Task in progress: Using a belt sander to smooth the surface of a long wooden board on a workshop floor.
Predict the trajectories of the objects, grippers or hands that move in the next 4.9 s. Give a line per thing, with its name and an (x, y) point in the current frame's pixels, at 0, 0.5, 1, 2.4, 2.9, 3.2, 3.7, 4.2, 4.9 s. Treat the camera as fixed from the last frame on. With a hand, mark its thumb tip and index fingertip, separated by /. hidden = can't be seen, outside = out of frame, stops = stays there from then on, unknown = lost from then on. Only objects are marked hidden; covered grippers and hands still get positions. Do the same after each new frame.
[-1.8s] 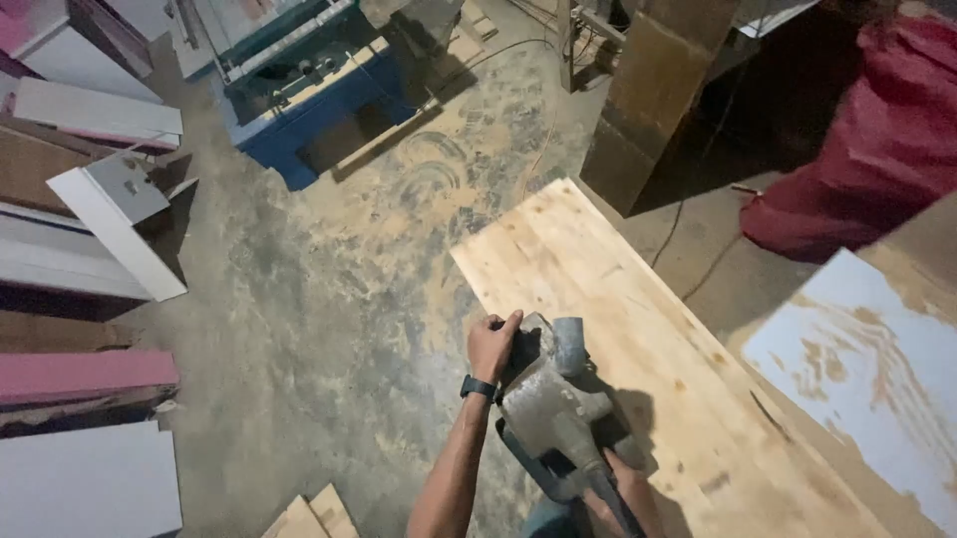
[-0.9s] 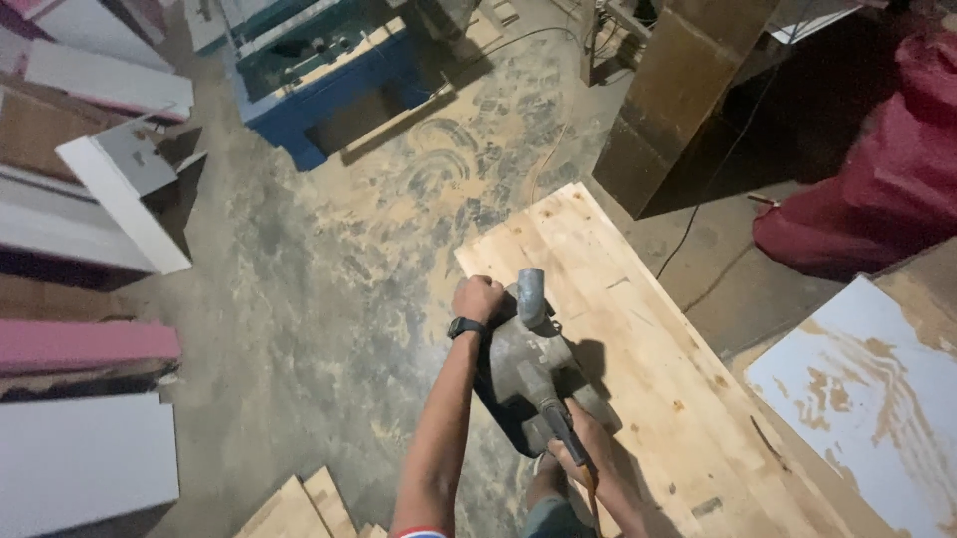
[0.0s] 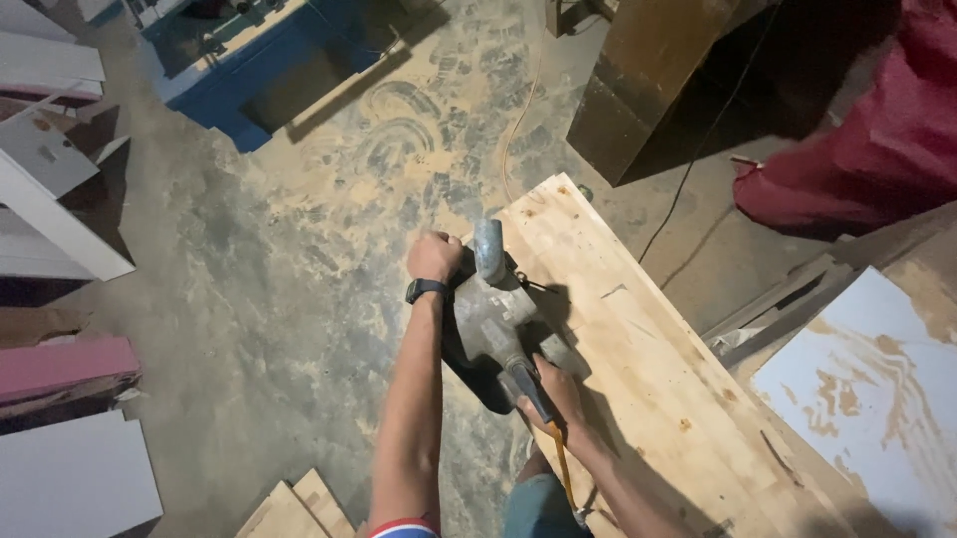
grey belt sander: (489, 317) (505, 318) (578, 279) (504, 308) (477, 323) (504, 300) (561, 268) (612, 253) (560, 267)
left hand: (450, 245)/(449, 260) (462, 241)/(459, 257) (540, 194)/(538, 201) (464, 232)/(465, 241) (432, 250)/(436, 258) (463, 226)/(463, 234) (520, 188)/(518, 197) (581, 165)/(575, 176) (524, 188)/(524, 202)
right hand: (521, 397)/(533, 357) (525, 391)/(536, 378) (594, 357)/(602, 347) (542, 379)/(538, 365) (514, 391)/(514, 373) (537, 376)/(534, 360) (580, 352)/(583, 338) (617, 335)/(626, 330) (574, 347)/(578, 335)

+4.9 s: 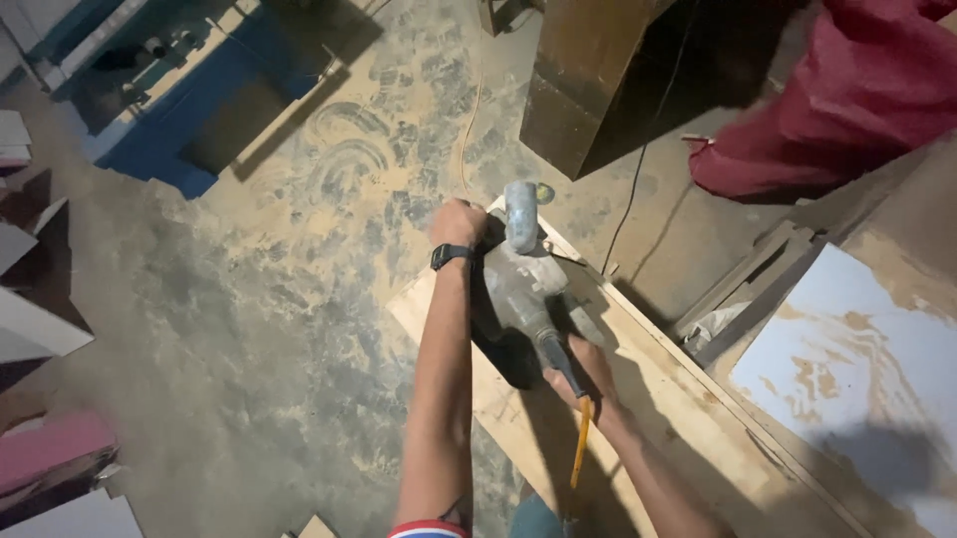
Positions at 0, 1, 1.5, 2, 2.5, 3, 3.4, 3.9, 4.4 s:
grey belt sander: (522, 288) (422, 347) (421, 304) (448, 271) (484, 235) (521, 219) (529, 219) (488, 239) (434, 281)
left hand: (473, 212)/(476, 225) (365, 280)/(374, 297) (369, 238)/(374, 246) (398, 206)/(403, 214) (436, 166)/(435, 175) (471, 144)/(472, 154) (484, 147)/(485, 158) (440, 175)/(442, 188) (383, 216)/(387, 236)
right hand: (547, 371)/(550, 357) (462, 416)/(468, 398) (463, 369)/(462, 359) (484, 334)/(487, 322) (517, 309)/(519, 296) (544, 298)/(550, 289) (551, 301)/(558, 290) (522, 313)/(519, 304) (474, 342)/(476, 346)

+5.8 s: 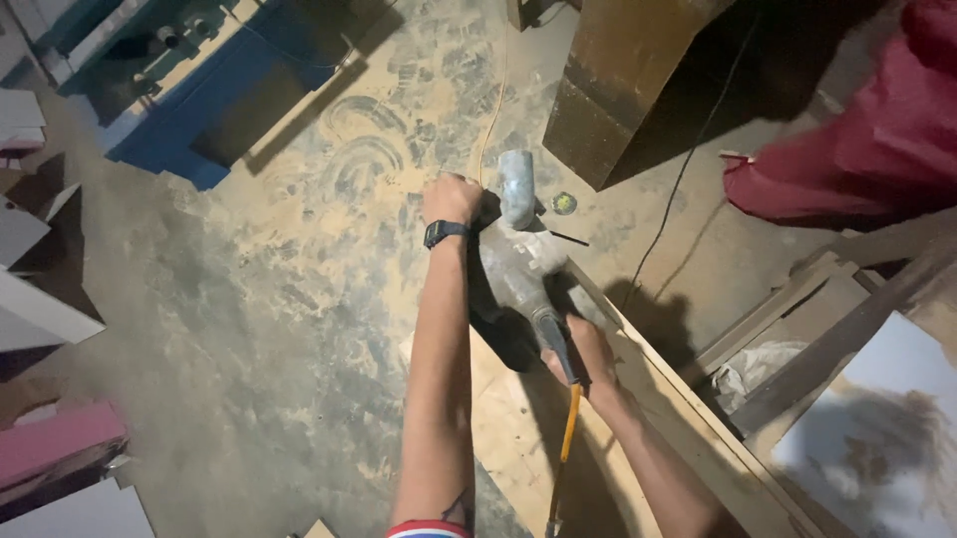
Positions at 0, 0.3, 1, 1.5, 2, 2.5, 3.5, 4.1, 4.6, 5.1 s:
grey belt sander: (519, 262) (542, 254) (480, 291) (432, 337) (415, 342) (467, 293) (549, 288) (472, 326) (462, 388) (515, 462)
left hand: (467, 186)/(468, 195) (492, 176)/(492, 186) (424, 214)/(425, 223) (375, 269)/(383, 276) (357, 276)/(363, 281) (412, 223)/(418, 231) (496, 207)/(498, 216) (411, 251)/(416, 261) (397, 316)/(405, 333) (453, 366)/(455, 386)
right hand: (558, 347)/(555, 339) (567, 349)/(568, 337) (519, 376)/(516, 362) (480, 411)/(477, 395) (470, 403)/(464, 394) (512, 368)/(515, 349) (573, 384)/(574, 370) (515, 415)/(507, 398) (507, 472)/(511, 453) outside/(558, 525)

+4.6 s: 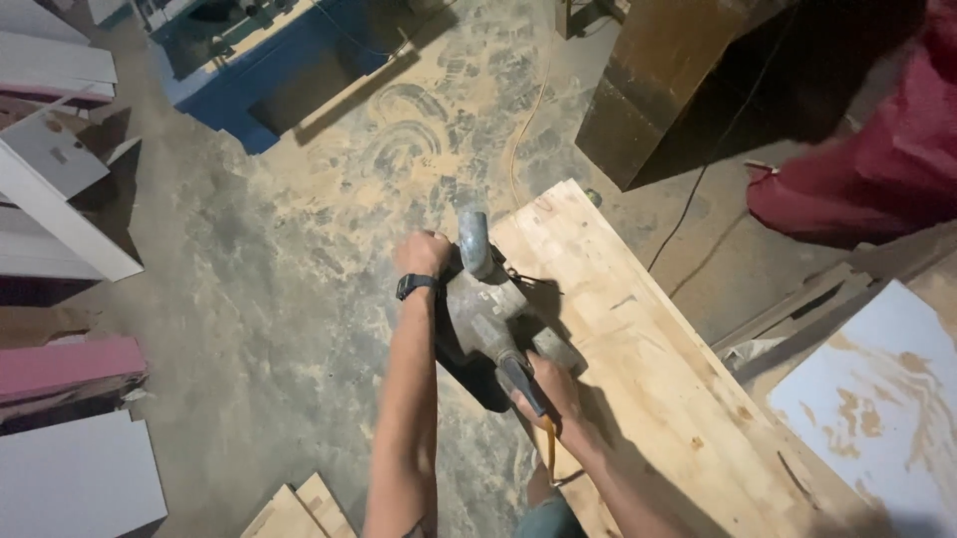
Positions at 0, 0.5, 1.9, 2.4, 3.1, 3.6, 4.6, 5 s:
grey belt sander: (484, 311) (526, 380) (529, 340) (510, 346) (540, 303) (611, 274) (578, 304) (525, 328)
left hand: (434, 241)/(438, 258) (479, 289)/(479, 309) (489, 252)/(487, 273) (468, 258)/(464, 275) (501, 220)/(496, 231) (570, 188)/(566, 199) (535, 219)/(531, 233) (485, 247)/(481, 259)
right hand: (517, 388)/(522, 374) (555, 464)/(559, 441) (560, 422)/(562, 401) (539, 420)/(539, 406) (573, 381)/(576, 374) (629, 367)/(635, 356) (601, 390)/(601, 383) (557, 409)/(555, 395)

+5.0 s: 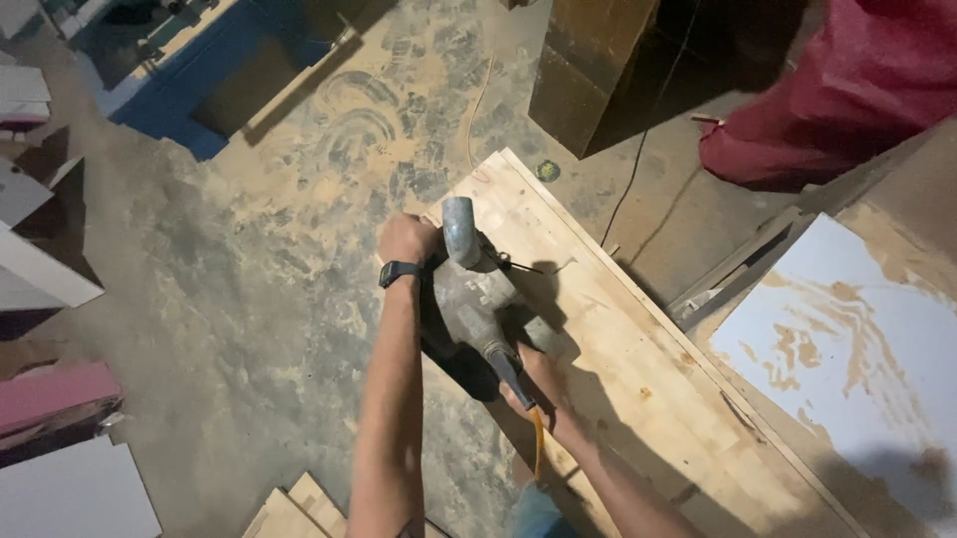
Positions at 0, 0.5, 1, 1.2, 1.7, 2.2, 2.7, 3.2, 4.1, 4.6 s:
grey belt sander: (474, 302) (441, 330) (472, 312) (496, 300) (549, 268) (611, 249) (594, 262) (533, 291) (435, 312) (397, 275)
left hand: (427, 226)/(426, 239) (385, 259)/(393, 273) (421, 243)/(425, 257) (441, 222)/(448, 237) (497, 187)/(495, 200) (566, 163)/(561, 171) (548, 174)/(542, 186) (482, 205)/(480, 217) (378, 243)/(386, 254) (342, 213)/(347, 229)
right hand: (510, 378)/(508, 365) (482, 401)/(481, 382) (518, 381)/(515, 356) (537, 375)/(534, 356) (575, 354)/(582, 349) (621, 348)/(637, 341) (607, 354)/(616, 348) (554, 382)/(557, 365) (480, 380)/(474, 356) (441, 331)/(435, 314)

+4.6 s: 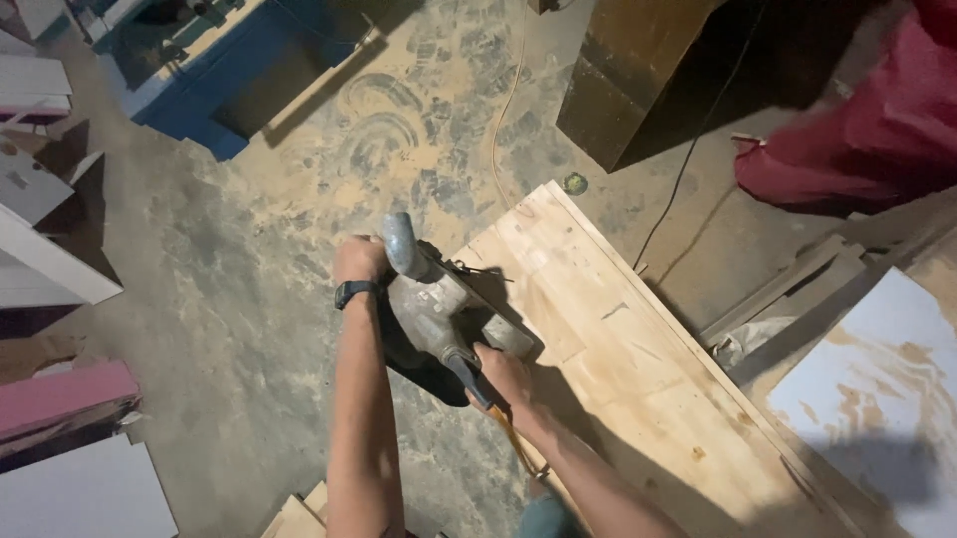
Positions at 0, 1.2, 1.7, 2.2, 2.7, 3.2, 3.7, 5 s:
grey belt sander: (432, 309) (504, 219) (551, 194) (521, 209) (476, 239) (433, 277) (412, 305) (539, 280)
left hand: (377, 243)/(380, 257) (460, 149)/(460, 159) (502, 117)/(502, 129) (476, 134)/(475, 148) (430, 170)/(436, 181) (382, 211)/(387, 219) (357, 239)/(365, 250) (491, 196)/(487, 207)
right hand: (479, 373)/(471, 353) (537, 299)/(542, 291) (569, 282)/(575, 276) (544, 290)/(547, 284) (515, 319)/(513, 303) (474, 349)/(474, 331) (468, 343)/(454, 341) (566, 358)/(576, 354)

